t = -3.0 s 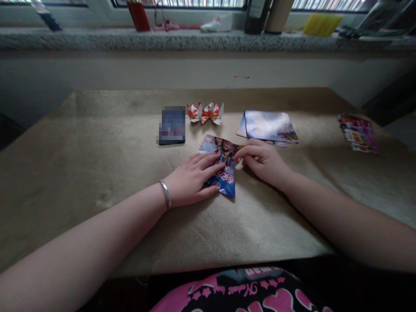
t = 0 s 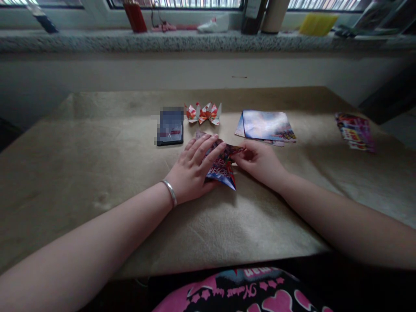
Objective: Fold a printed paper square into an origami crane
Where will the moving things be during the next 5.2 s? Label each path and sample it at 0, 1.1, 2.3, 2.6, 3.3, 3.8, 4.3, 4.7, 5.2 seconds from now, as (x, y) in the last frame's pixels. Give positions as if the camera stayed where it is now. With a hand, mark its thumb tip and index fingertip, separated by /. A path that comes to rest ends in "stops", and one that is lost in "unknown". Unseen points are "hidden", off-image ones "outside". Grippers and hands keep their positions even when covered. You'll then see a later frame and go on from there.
colorful printed paper square: (221, 162) (223, 155) (224, 157) (223, 158) (216, 155) (218, 155) (220, 148) (224, 141) (226, 143)
left hand: (220, 180)/(223, 146) (221, 180)/(227, 161) (227, 177)/(226, 137) (221, 172)/(225, 136) (222, 163)/(218, 146) (224, 166)/(224, 149) (223, 157)/(225, 156) (230, 160)/(223, 158) (223, 155)/(219, 155)
right hand: (232, 157)/(234, 158) (235, 157)/(235, 148) (234, 154)/(234, 150) (234, 158)/(234, 158) (237, 160)/(228, 153) (228, 162)/(228, 163) (233, 158)/(234, 160) (238, 155)/(239, 159) (237, 154)/(237, 153)

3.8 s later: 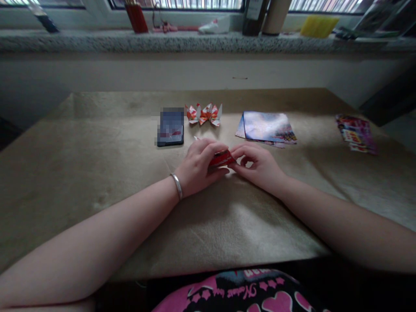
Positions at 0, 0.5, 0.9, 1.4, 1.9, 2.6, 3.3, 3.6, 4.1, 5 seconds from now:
colorful printed paper square: (220, 157) (222, 150) (226, 143) (228, 145) (231, 148) (230, 148) (227, 153) stops
left hand: (226, 168)/(226, 151) (225, 159)/(227, 158) (232, 163)/(225, 160) (224, 157)/(221, 157) (223, 158)/(221, 159) (223, 160)/(220, 162) (224, 162)/(220, 166) stops
right hand: (229, 164)/(229, 165) (235, 160)/(236, 163) (240, 157)/(241, 161) (239, 156)/(239, 155) (240, 156)/(240, 158) (236, 161)/(237, 160) (235, 163)/(235, 162) (235, 162)/(236, 164) (234, 164)/(233, 165) (232, 164)/(233, 166)

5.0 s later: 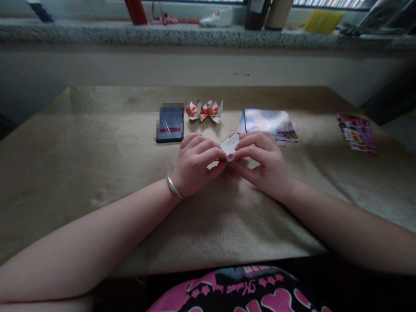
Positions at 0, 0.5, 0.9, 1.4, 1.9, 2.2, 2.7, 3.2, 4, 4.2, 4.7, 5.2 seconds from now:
left hand: (228, 160)/(223, 161) (229, 162)/(221, 165) (228, 162)/(221, 165) (227, 160)/(220, 163) (227, 158)/(220, 159) (229, 160)/(222, 162) (229, 162)/(224, 164) (225, 159)/(221, 161) (225, 155)/(218, 158) (227, 157)/(221, 156) (221, 156)/(219, 155) (219, 157)/(220, 152)
right hand: (234, 161)/(235, 163) (238, 160)/(237, 162) (241, 158)/(240, 159) (242, 156)/(242, 157) (241, 154)/(240, 152) (236, 159)/(236, 160) (235, 164)/(232, 165) (241, 158)/(241, 160) (243, 157)/(242, 155) (244, 154)/(242, 156) (238, 159)/(240, 161) (243, 154)/(241, 156)

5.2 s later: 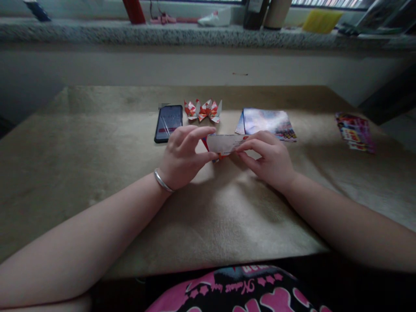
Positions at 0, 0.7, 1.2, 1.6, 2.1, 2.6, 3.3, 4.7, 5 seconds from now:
colorful printed paper square: (224, 144) (226, 142) (223, 146) (221, 154) (219, 154) (220, 152) (221, 152) (218, 158) (220, 160)
left hand: (216, 155)/(216, 150) (215, 163)/(224, 157) (210, 164)/(220, 155) (216, 169)/(210, 171) (220, 179)/(224, 169) (221, 178)/(227, 168) (221, 178)/(229, 167) (223, 190)/(225, 135) (222, 187)/(232, 145)
right hand: (240, 151)/(238, 154) (243, 153)/(240, 153) (239, 166)/(235, 167) (240, 167)/(234, 170) (236, 165)/(233, 167) (238, 155)/(237, 156) (241, 147)/(241, 146) (232, 164)/(237, 155) (233, 160)/(237, 152)

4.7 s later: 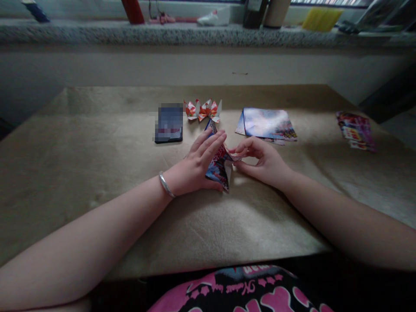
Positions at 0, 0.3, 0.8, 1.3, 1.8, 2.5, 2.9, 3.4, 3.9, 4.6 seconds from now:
colorful printed paper square: (220, 159) (221, 161) (222, 161) (222, 161) (223, 162) (219, 158) (218, 157) (219, 152) (223, 142) (227, 139)
left hand: (225, 191)/(227, 136) (224, 188)/(233, 145) (225, 179)/(231, 145) (226, 181)/(233, 137) (228, 181)/(232, 138) (222, 165)/(227, 126) (227, 162)/(228, 125) (224, 166)/(229, 131) (224, 158)/(227, 154) (222, 156)/(225, 155)
right hand: (233, 164)/(238, 156) (234, 160)/(238, 153) (235, 159)/(238, 158) (236, 154)/(242, 157) (230, 151)/(241, 154) (235, 159)/(236, 159) (233, 168)/(230, 166) (230, 163)/(229, 158) (238, 156)/(233, 157) (240, 155)/(237, 153)

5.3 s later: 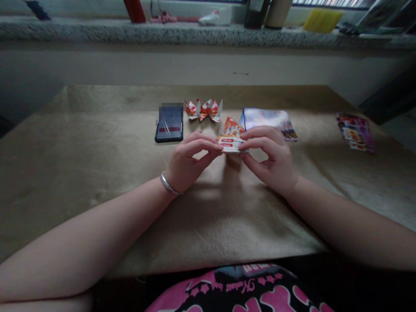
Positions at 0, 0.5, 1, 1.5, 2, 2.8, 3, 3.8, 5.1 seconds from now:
left hand: (222, 153)/(221, 152) (227, 157)/(224, 154) (223, 156)/(222, 155) (226, 157)/(224, 157) (226, 159)/(223, 161) (226, 161)/(219, 166) (224, 161)/(217, 165) (224, 159)/(218, 163) (212, 148)/(213, 149)
right hand: (242, 154)/(240, 152) (239, 156)/(238, 157) (240, 153)/(240, 156) (234, 158)/(235, 159) (233, 159)/(234, 160) (235, 159)/(234, 161) (238, 156)/(237, 158) (239, 156)/(238, 158) (240, 153)/(239, 154)

